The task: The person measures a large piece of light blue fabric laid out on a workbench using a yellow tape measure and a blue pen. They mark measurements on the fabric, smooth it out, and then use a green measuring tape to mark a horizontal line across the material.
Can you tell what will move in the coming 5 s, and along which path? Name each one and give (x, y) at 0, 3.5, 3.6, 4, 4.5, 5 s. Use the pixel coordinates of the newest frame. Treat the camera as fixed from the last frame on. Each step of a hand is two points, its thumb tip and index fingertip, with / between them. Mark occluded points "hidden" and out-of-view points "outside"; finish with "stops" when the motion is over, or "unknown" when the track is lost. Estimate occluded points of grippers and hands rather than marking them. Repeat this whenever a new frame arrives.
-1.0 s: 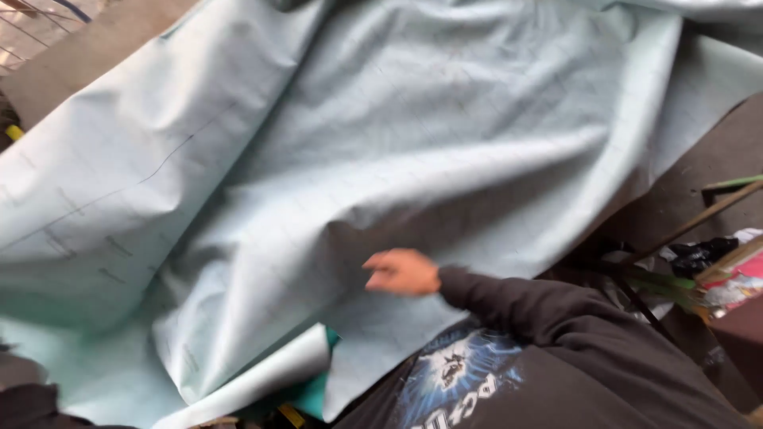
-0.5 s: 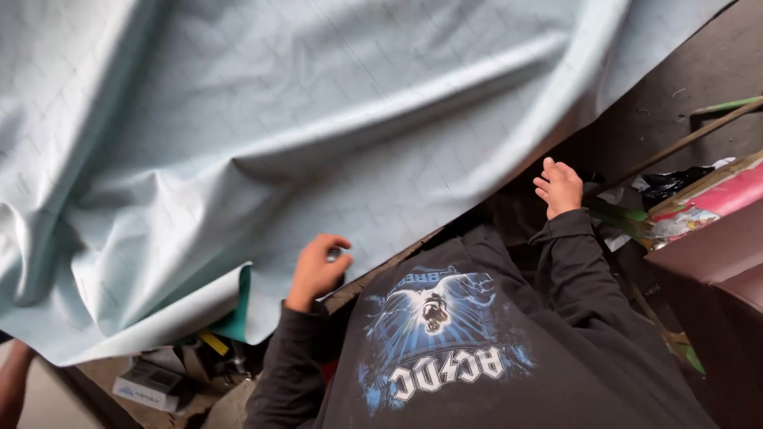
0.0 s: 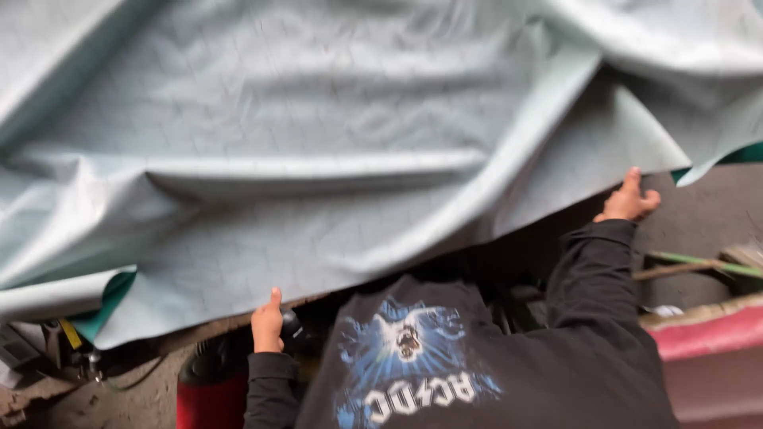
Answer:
large light blue fabric with teal reverse: (358, 143) (375, 97) (367, 107) (346, 100) stops
black tape measure with yellow-green blade: (290, 324) (338, 227) (338, 227) (338, 227) (334, 230) (239, 353)
left hand: (275, 288)/(280, 313) (213, 68)/(193, 66) (236, 126)/(217, 126) (326, 275)/(309, 277) (342, 237)/(327, 225) (211, 347)/(208, 348)

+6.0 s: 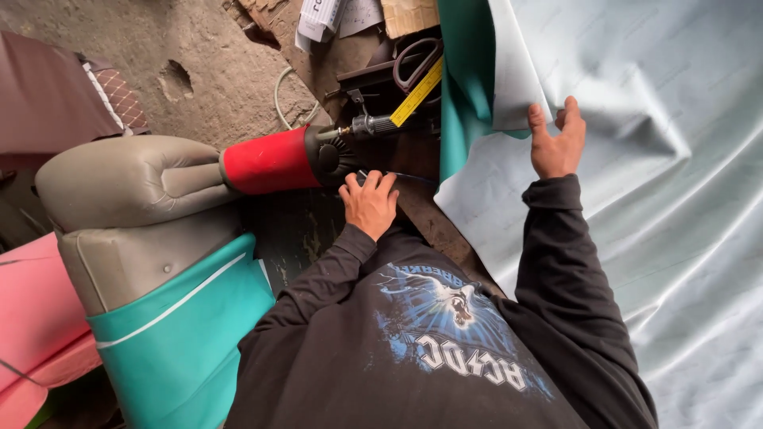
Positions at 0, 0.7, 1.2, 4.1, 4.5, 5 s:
large light blue fabric with teal reverse: (638, 179) (657, 155) (642, 71) (507, 121) (581, 93) (613, 84)
left hand: (396, 194)/(394, 179) (423, 186)/(439, 167) (482, 172)/(458, 133) outside outside outside
right hand: (534, 105)/(572, 99) outside/(703, 11) outside (622, 306)/(634, 336) (698, 237)/(716, 257) outside

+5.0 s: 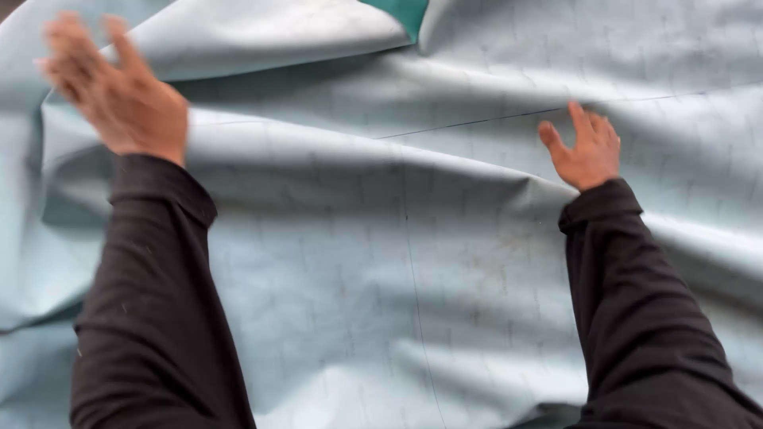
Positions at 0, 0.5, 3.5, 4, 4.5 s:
large light blue fabric with teal reverse: (393, 214) (433, 206) (548, 176) (502, 202) (558, 287)
left hand: (148, 90)/(124, 28) (291, 73)/(270, 54) (467, 116)/(461, 90) (518, 193)/(504, 170) (429, 411)/(400, 404)
right hand: (539, 130)/(567, 105) (508, 83)/(551, 46) unknown

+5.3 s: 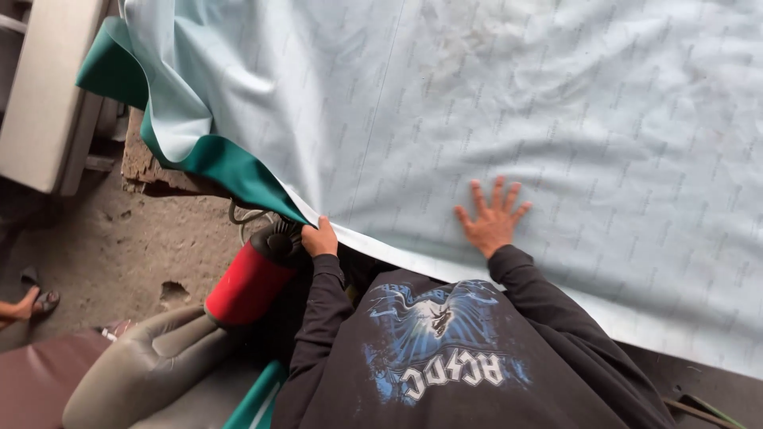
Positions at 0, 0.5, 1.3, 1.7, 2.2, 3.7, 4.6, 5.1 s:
large light blue fabric with teal reverse: (465, 131) (504, 130) (518, 128) (497, 103) (352, 77) (357, 52) (409, 81) (402, 81)
black tape measure with yellow-green blade: hidden hidden hidden hidden hidden (244, 245) (362, 178) (358, 182)
left hand: (322, 215)/(318, 226) (320, 213)/(313, 223) (445, 173)/(437, 155) (330, 220)/(320, 212) (251, 179)/(251, 182) (254, 235)/(233, 238) (246, 184)/(236, 182) (167, 97)/(165, 104)
right hand: (455, 208)/(475, 181) (505, 234)/(529, 218) (650, 294)/(700, 299) (582, 217)/(611, 202) (289, 219)/(284, 154) (272, 207)/(272, 177) (373, 168)/(355, 157) (364, 167)/(352, 165)

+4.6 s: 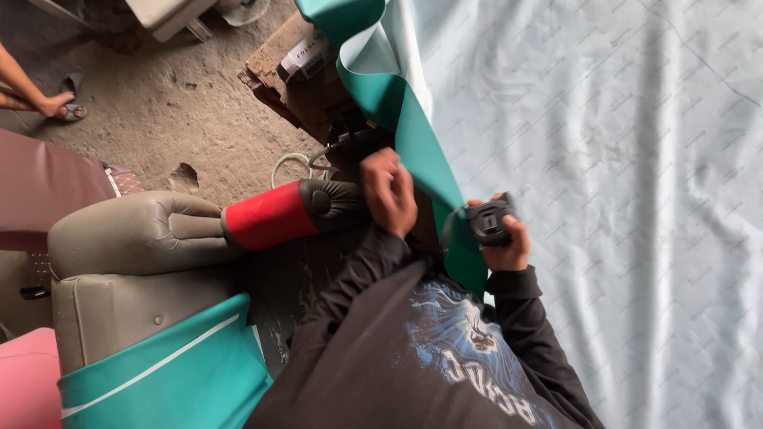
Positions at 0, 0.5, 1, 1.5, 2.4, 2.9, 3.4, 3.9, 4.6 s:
large light blue fabric with teal reverse: (596, 179) (583, 172) (563, 88) (563, 88) (563, 88) (563, 88) (625, 269) (618, 253) (578, 256)
black tape measure with yellow-green blade: (490, 222) (480, 220) (436, 222) (476, 232) (509, 303) (621, 405) outside outside outside
blue pen: hidden hidden hidden hidden (504, 276) (448, 193) (412, 178) (382, 171) (319, 162)
left hand: (408, 167)/(400, 160) (368, 46)/(359, 49) (366, 186)/(371, 173) (358, 200)/(361, 187) (513, 303)/(501, 293) (451, 215)/(449, 208) (417, 187)/(407, 174) (399, 188)/(375, 165) (340, 165)/(323, 176)
right hand: (509, 222)/(494, 200) (496, 213)/(481, 203) (441, 207)/(418, 208) (491, 219)/(475, 216) (485, 310)/(502, 284) (605, 393)/(610, 400) outside outside outside

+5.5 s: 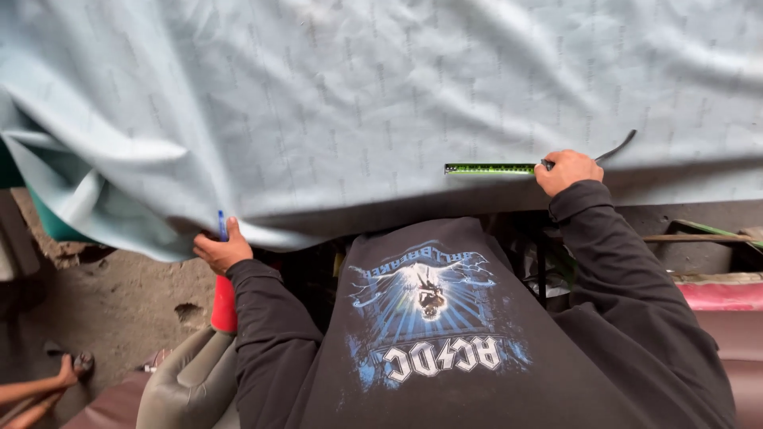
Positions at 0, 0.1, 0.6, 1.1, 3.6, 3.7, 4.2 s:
black tape measure with yellow-green blade: (550, 166) (543, 159) (498, 156) (596, 148) (646, 145) (651, 139) (683, 142)
blue pen: (222, 225) (216, 230) (410, 157) (278, 190) (290, 193) (288, 193) (278, 202)
left hand: (232, 219)/(207, 234) (229, 218)/(205, 229) (416, 166)/(405, 164) (307, 195)/(296, 190) (296, 201)/(296, 203) (296, 202)/(294, 202) (289, 214)/(285, 210)
right hand: (539, 167)/(546, 161) (533, 162)/(540, 156) (487, 159)/(499, 156) (572, 153)/(594, 154) (646, 149)/(679, 135) (642, 148)/(670, 142) (648, 149)/(670, 152)

